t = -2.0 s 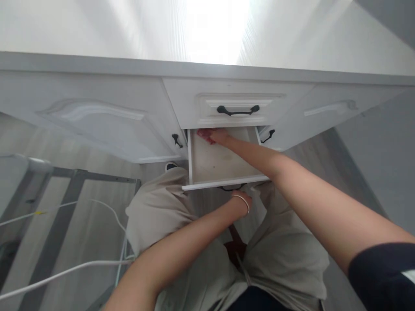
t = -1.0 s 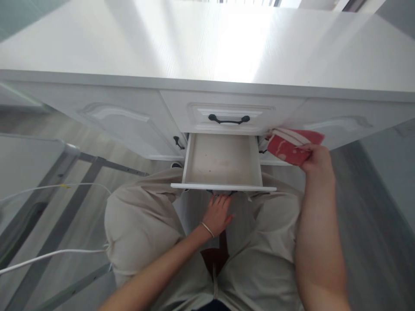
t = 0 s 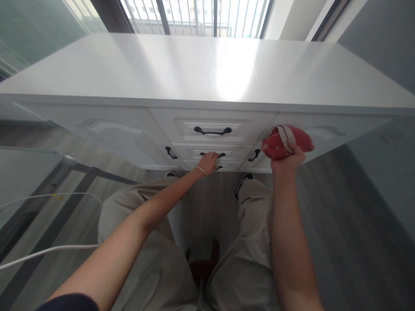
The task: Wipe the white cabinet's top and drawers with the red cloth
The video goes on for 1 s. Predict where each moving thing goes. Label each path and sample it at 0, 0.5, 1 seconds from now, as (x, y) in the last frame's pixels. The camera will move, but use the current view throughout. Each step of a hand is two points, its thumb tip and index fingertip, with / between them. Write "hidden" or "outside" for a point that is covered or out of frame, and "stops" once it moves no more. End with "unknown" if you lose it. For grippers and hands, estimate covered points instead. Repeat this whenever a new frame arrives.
red cloth: (287, 142) (256, 123) (194, 145)
left hand: (215, 166)/(219, 157) (216, 223)/(217, 214) (220, 223)/(223, 214)
right hand: (289, 144)/(291, 137) (234, 135)/(246, 118) (196, 156)/(186, 151)

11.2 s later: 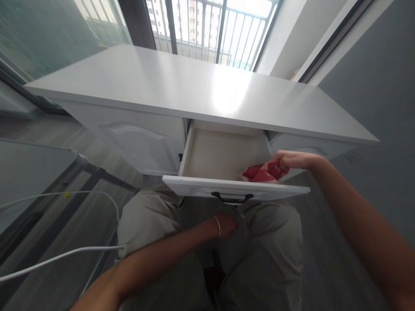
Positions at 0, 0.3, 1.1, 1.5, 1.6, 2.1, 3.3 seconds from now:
red cloth: (265, 172) (316, 161) (308, 166) (290, 171) (295, 171) (282, 177) (274, 169)
white drawer with black handle: (233, 192) (233, 194) (228, 151) (228, 143) stops
right hand: (278, 175)/(282, 175) (307, 173)/(308, 166) (323, 169)/(320, 164) (298, 164)/(296, 169) (302, 163)/(302, 167) (303, 161)/(302, 157) (285, 159)/(300, 155)

